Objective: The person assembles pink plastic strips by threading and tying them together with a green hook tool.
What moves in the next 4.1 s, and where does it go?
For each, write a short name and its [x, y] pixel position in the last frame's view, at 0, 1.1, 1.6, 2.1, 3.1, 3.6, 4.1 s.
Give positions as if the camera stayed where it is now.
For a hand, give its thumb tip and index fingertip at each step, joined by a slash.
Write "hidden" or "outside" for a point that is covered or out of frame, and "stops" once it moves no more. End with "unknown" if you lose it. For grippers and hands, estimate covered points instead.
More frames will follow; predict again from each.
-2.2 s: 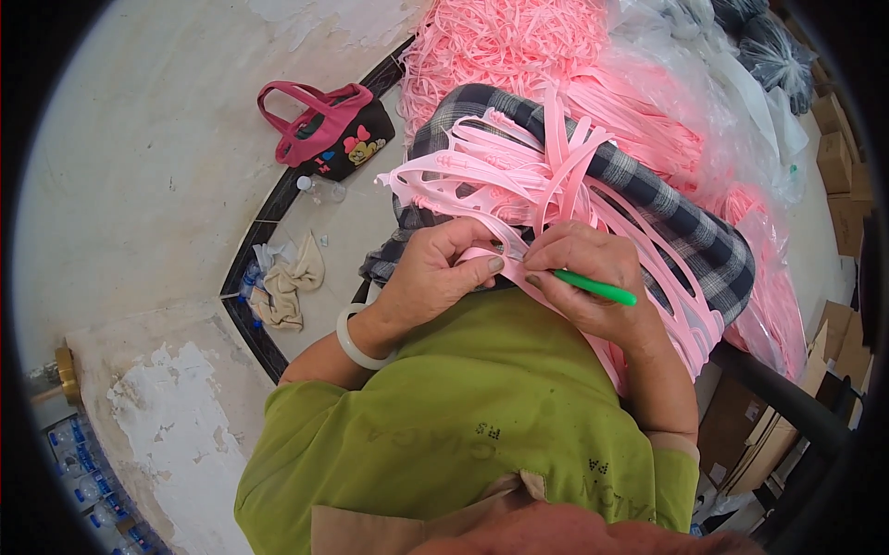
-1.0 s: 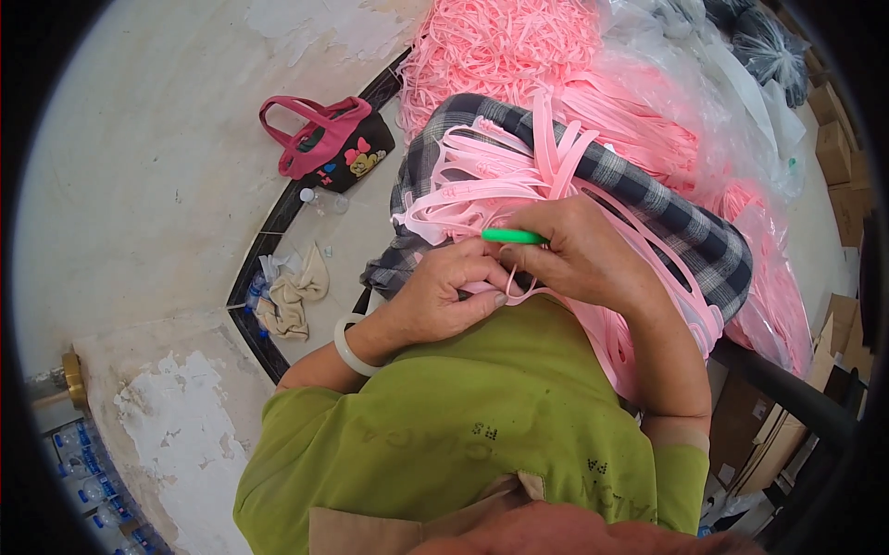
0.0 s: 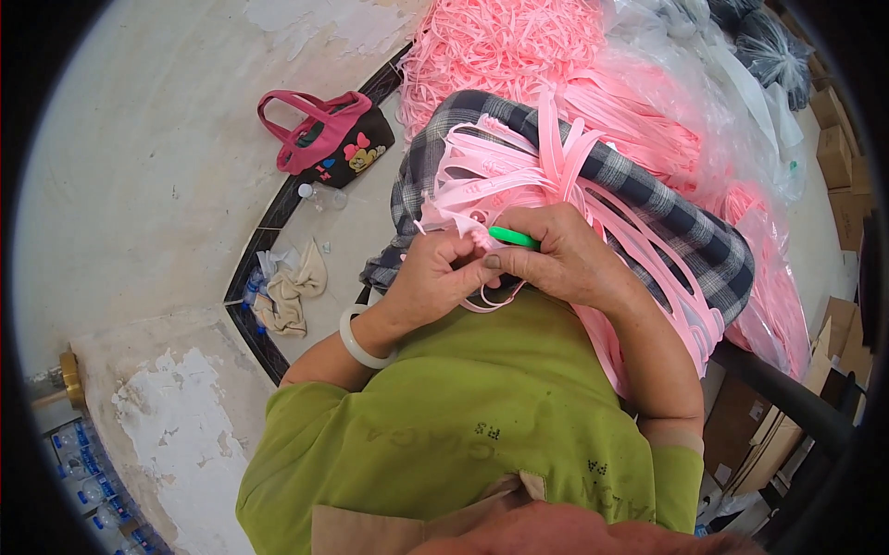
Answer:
green hook tool: [513, 237] [452, 301] [552, 209] [509, 252] [581, 186] [520, 237] [559, 197]
bunch of pink plastic strips: [556, 197] [565, 213] [541, 237] [553, 208] [568, 240] [561, 247] [561, 247]
pink plastic strip: [503, 301] [437, 329] [498, 298] [518, 300] [518, 308] [507, 300] [507, 300]
pink plastic strip: hidden hidden hidden hidden [566, 155] [532, 199] [499, 207]
left hand: [498, 264]/[497, 272] [410, 343]/[409, 336] [438, 258]/[440, 252] [488, 298]/[484, 277] [467, 307]/[472, 289] [515, 249]/[522, 229] [497, 221]/[517, 226]
right hand: [494, 258]/[501, 258] [450, 281]/[437, 268] [540, 218]/[549, 215] [508, 266]/[513, 255] [553, 214]/[564, 202] [522, 240]/[513, 214] [531, 217]/[526, 219]

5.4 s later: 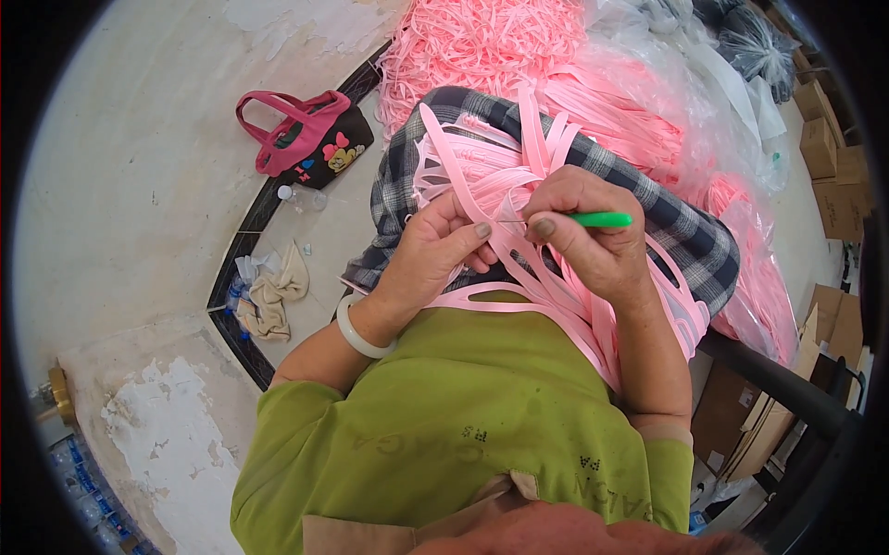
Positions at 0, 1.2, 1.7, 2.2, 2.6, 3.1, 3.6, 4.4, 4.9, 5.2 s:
green hook tool: [592, 219] [627, 163] [545, 206] [567, 183] [552, 208] [543, 229] [585, 195] [573, 200] [523, 207] [517, 199]
pink plastic strip: [475, 215] [475, 236] [480, 242] [461, 247] [456, 222] [457, 215] [458, 216] stops
left hand: [485, 225]/[493, 208] [477, 277]/[496, 254] [484, 300]/[488, 285] [468, 307]/[452, 297] [479, 269]/[472, 253] [472, 240]/[483, 230] [477, 245]/[488, 229] [474, 249]/[489, 248] [454, 243]/[473, 255] [453, 253]/[465, 265]
right hand: [538, 221]/[535, 216] [606, 164]/[588, 176] [514, 238]/[505, 229] [547, 204]/[540, 201] [539, 214]/[538, 200] [514, 248]/[514, 213] [544, 196]/[545, 189] [543, 224]/[542, 194] [514, 214]/[521, 209] [518, 199]/[525, 192]

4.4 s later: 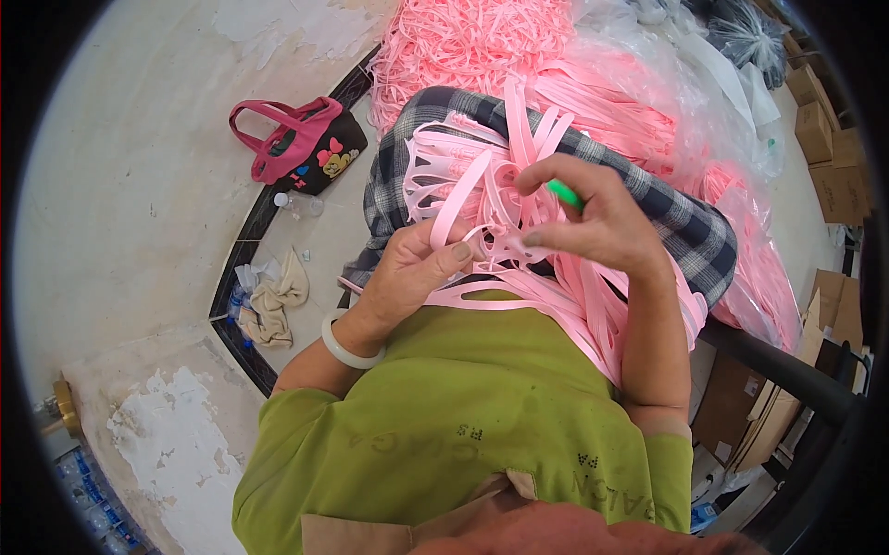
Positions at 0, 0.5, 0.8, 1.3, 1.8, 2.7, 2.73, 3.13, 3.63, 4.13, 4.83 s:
green hook tool: [563, 193] [514, 203] [507, 196] [518, 194] [509, 227] [481, 257] [487, 251] [476, 295] [536, 212] [518, 270] [620, 208]
pink plastic strip: [450, 208] [454, 205] [455, 212] [459, 224] [467, 252] [344, 333] [345, 332] [396, 272] [422, 250] [394, 249] [468, 274]
left hand: [465, 247]/[480, 245] [444, 242]/[464, 253] [444, 252]/[457, 263] [443, 255]/[450, 269] [472, 270]/[475, 264] [396, 330]/[413, 317] [397, 333]/[414, 316] [390, 238]/[414, 248] [425, 211]/[438, 198] [295, 176]/[326, 175] [438, 278]/[453, 255]
right hand: [533, 218]/[531, 189] [505, 210]/[511, 205] [509, 195]/[515, 188] [507, 202]/[505, 188] [486, 255]/[477, 249] [468, 223]/[447, 209] [472, 219]/[450, 202] [475, 292]/[457, 269] [537, 218]/[540, 211] [507, 279]/[495, 265] [573, 230]/[556, 233]

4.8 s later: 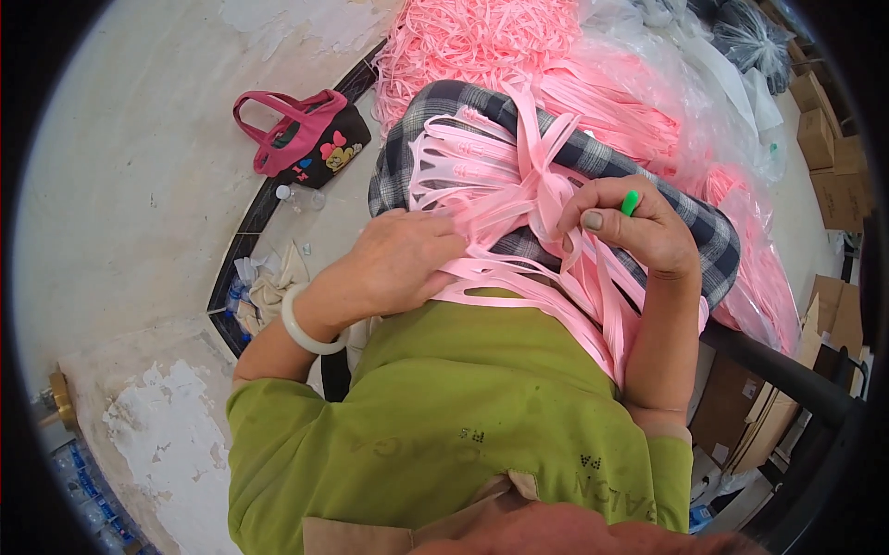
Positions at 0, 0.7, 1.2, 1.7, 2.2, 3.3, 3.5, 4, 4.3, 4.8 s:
green hook tool: [629, 204] [584, 230] [580, 240] [593, 222] [572, 228] [627, 191] [687, 188] [614, 167] [592, 166] [564, 163]
pink plastic strip: hidden [514, 184] [502, 198] [433, 209] [431, 209] [429, 235] [431, 228] [444, 234] [425, 267] [394, 284]
left hand: [444, 270]/[460, 247] [464, 240]/[471, 214] [479, 219]/[480, 210] [459, 209]/[456, 207] [460, 211]/[464, 205] [469, 258]/[474, 208] [470, 247]/[474, 228] [469, 259]/[486, 260] [464, 344]/[465, 349] [468, 293]/[476, 301]
right hand: [583, 224]/[565, 227] [547, 250]/[533, 250] [536, 254]/[530, 246] [584, 188]/[541, 217] [545, 206]/[519, 224] [606, 150]/[583, 169] [685, 149]/[650, 170] [571, 155]/[567, 169] [560, 159]/[565, 175] [539, 160]/[541, 160]

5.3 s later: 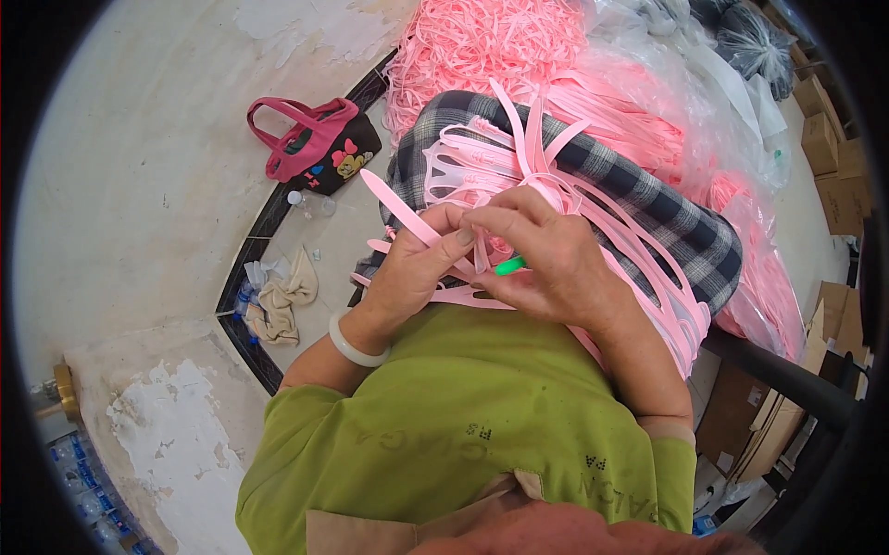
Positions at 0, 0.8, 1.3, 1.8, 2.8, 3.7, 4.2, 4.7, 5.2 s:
green hook tool: [510, 265] [617, 148] [572, 106] [588, 159] [502, 153] [557, 185] [539, 210] [589, 190] [826, 106]
bunch of pink plastic strips: [558, 203] [558, 203] [558, 203] [558, 203] [542, 238] [545, 243] [541, 257] [571, 255] [571, 255]
pink plastic strip: [420, 228] [454, 284] [475, 299] [403, 280] [406, 293] [440, 261] [427, 259] hidden hidden
left hand: [466, 230]/[478, 230] [489, 346]/[480, 341] [494, 372]/[492, 371] [398, 283]/[428, 236] [404, 301]/[434, 280] [411, 267]/[412, 246] [383, 265]/[384, 256] [370, 193]/[372, 176] unknown
right hand: [486, 269]/[474, 217] [588, 126]/[592, 147] [556, 100]/[570, 113] [553, 153]/[552, 129] [479, 166]/[476, 134] [546, 193]/[554, 187] [519, 225]/[523, 219] [551, 192]/[551, 184] unknown

